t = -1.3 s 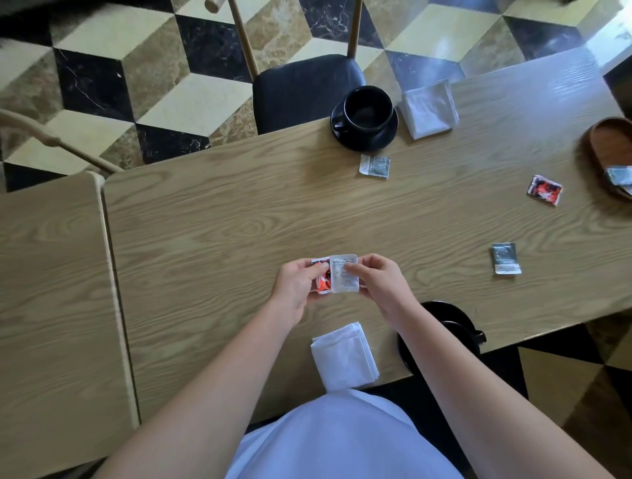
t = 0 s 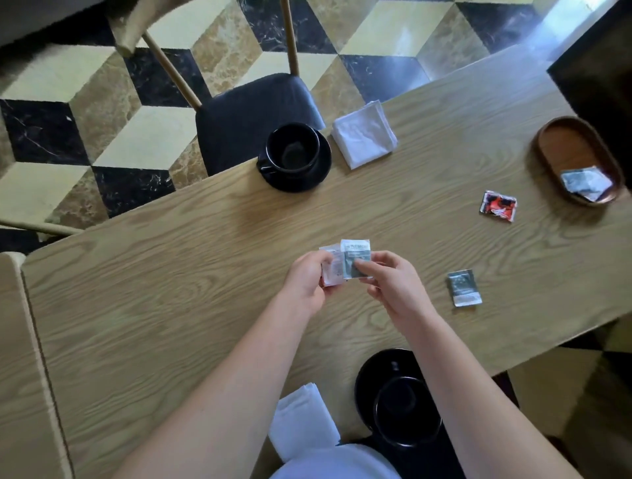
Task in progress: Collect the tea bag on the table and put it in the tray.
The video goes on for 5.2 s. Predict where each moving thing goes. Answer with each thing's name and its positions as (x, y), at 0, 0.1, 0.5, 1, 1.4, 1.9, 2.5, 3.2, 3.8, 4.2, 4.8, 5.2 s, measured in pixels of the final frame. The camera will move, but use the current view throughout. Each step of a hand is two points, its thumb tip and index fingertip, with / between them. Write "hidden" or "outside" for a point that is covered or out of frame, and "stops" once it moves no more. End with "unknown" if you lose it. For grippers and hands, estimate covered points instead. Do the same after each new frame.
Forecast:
bunch of red and white tea bags: (333, 266) (352, 266) (394, 277) (390, 277) (375, 272) (384, 260) (377, 258) (358, 315) outside hidden hidden hidden
green and white tea bag: (355, 259) (374, 268) (404, 281) (402, 282) (383, 274) hidden hidden hidden hidden hidden hidden hidden
green and white tea bag: (464, 287) (464, 287) (464, 287) (440, 300) (408, 280) (405, 268) (396, 264) (374, 331) hidden hidden hidden hidden
red and black tea bag: (499, 205) (499, 205) (499, 205) (499, 205) (499, 205) (499, 205) (475, 211) (392, 331) hidden hidden hidden hidden
left hand: (334, 261)/(338, 252) (355, 260)/(363, 254) (403, 276)/(401, 266) (401, 276)/(397, 264) (382, 244)/(389, 258) (397, 266)/(392, 255) (389, 262)/(385, 250) (379, 319)/(375, 301) unknown
right hand: (355, 263)/(358, 260) (369, 272)/(374, 270) (454, 268)/(468, 261) (449, 294)/(458, 292) (413, 278)/(434, 274) (472, 236)/(474, 228) (473, 216)/(482, 225) (378, 320)/(396, 329) unknown

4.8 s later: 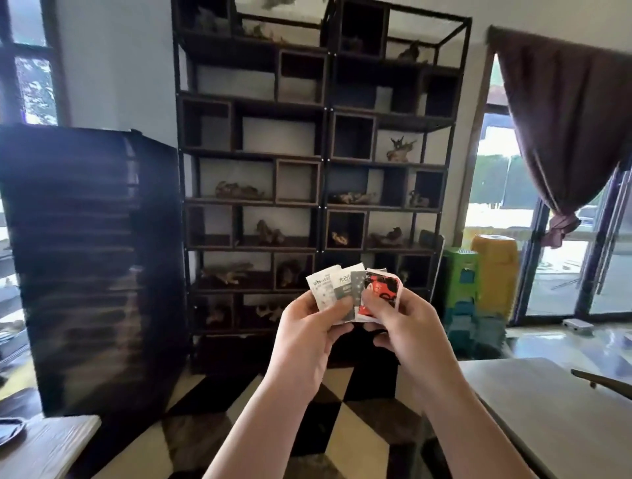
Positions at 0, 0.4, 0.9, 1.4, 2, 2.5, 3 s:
bunch of red and white tea bags: (331, 289) (340, 262) (303, 242) (258, 253) (144, 299) (76, 372) (8, 409)
green and white tea bag: (355, 292) (362, 265) (315, 248) (264, 255) (151, 298) (82, 367) (11, 405)
red and black tea bag: (378, 295) (378, 268) (324, 250) (274, 252) (161, 288) (85, 352) (7, 392)
left hand: (349, 299)/(353, 287) (345, 263)/(352, 260) (309, 245)/(308, 242) (260, 253)/(261, 255) (151, 298)/(143, 303) (85, 374)/(84, 377) (17, 405)/(20, 406)
right hand: (365, 287)/(358, 285) (368, 265)/(363, 261) (317, 247)/(315, 246) (268, 253)/(266, 251) (154, 295)/(150, 295) (82, 362)/(79, 363) (8, 404)/(11, 406)

